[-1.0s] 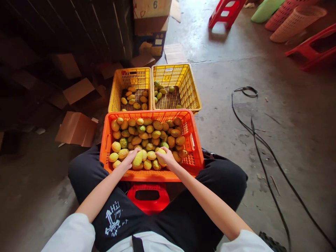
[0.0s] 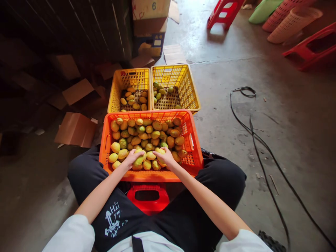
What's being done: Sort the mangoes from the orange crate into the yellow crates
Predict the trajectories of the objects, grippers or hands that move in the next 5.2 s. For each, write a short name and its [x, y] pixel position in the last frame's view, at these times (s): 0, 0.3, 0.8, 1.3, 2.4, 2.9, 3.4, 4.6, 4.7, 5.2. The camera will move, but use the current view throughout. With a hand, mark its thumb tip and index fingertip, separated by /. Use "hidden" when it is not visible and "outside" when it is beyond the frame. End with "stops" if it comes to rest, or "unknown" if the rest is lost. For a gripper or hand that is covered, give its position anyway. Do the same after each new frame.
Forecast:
left hand: [145, 152]/[139, 151] [143, 148]/[141, 151] [145, 150]/[141, 151] [144, 148]/[139, 151] [143, 147]/[141, 149] [135, 144]/[142, 147] [137, 145]/[142, 149] unknown
right hand: [152, 151]/[159, 150] [155, 150]/[157, 150] [154, 148]/[158, 149] [152, 151]/[158, 150] [153, 149]/[158, 147] [159, 145]/[158, 146] [157, 144]/[158, 149] [160, 147]/[161, 149] [159, 147]/[159, 149] [152, 153]/[157, 151]

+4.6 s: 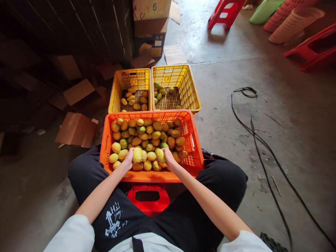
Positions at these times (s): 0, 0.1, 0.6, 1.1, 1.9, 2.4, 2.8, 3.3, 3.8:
right hand: [160, 148]/[161, 149] [160, 148]/[160, 150] [152, 154]/[158, 152] [155, 148]/[156, 149] [162, 147]/[157, 148] [158, 144]/[158, 149] [155, 150]/[157, 150] [159, 146]/[160, 150] [157, 145]/[157, 151]

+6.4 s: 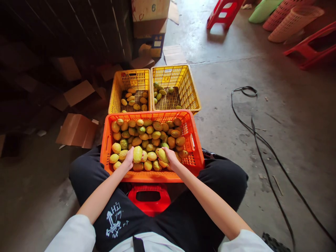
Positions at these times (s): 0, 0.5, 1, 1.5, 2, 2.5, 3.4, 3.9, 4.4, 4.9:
right hand: [160, 147]/[159, 149] [155, 150]/[160, 150] [161, 146]/[161, 148] [160, 146]/[158, 150] [153, 153]/[159, 150] [159, 147]/[159, 149] [155, 147]/[158, 148] [163, 144]/[158, 147] [160, 143]/[160, 148] [156, 148]/[162, 148]

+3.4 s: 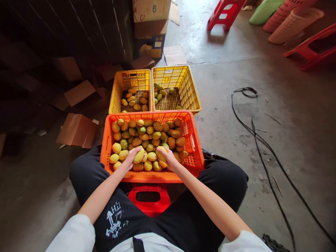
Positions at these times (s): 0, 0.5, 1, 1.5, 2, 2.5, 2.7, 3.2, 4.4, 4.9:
right hand: [156, 147]/[158, 148] [163, 145]/[158, 147] [160, 144]/[160, 148] [156, 148]/[162, 148] [161, 145]/[163, 148] [161, 146]/[160, 149] [158, 146]/[160, 150] [158, 147]/[159, 150] [156, 150]/[163, 151] [159, 146]/[159, 150]

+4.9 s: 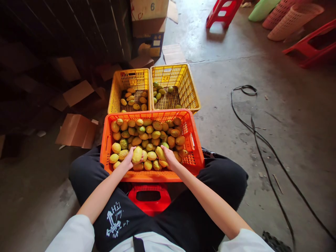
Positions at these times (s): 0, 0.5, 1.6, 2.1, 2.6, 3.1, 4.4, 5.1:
left hand: [136, 147]/[140, 148] [137, 144]/[143, 148] [138, 146]/[144, 148] [137, 145]/[143, 147] [139, 144]/[144, 150] [146, 150]/[142, 153] [145, 151]/[142, 153] [140, 150]/[142, 151]
right hand: [159, 145]/[159, 149] [161, 142]/[158, 147] [160, 143]/[162, 147] [162, 146]/[158, 148] [155, 151]/[160, 148] stops

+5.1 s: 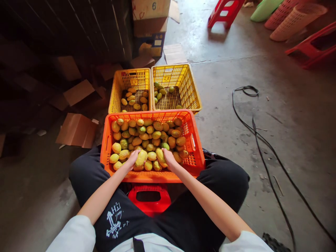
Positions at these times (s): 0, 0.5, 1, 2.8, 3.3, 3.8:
left hand: [140, 150]/[142, 151] [141, 146]/[143, 150] [147, 152]/[142, 155] unknown

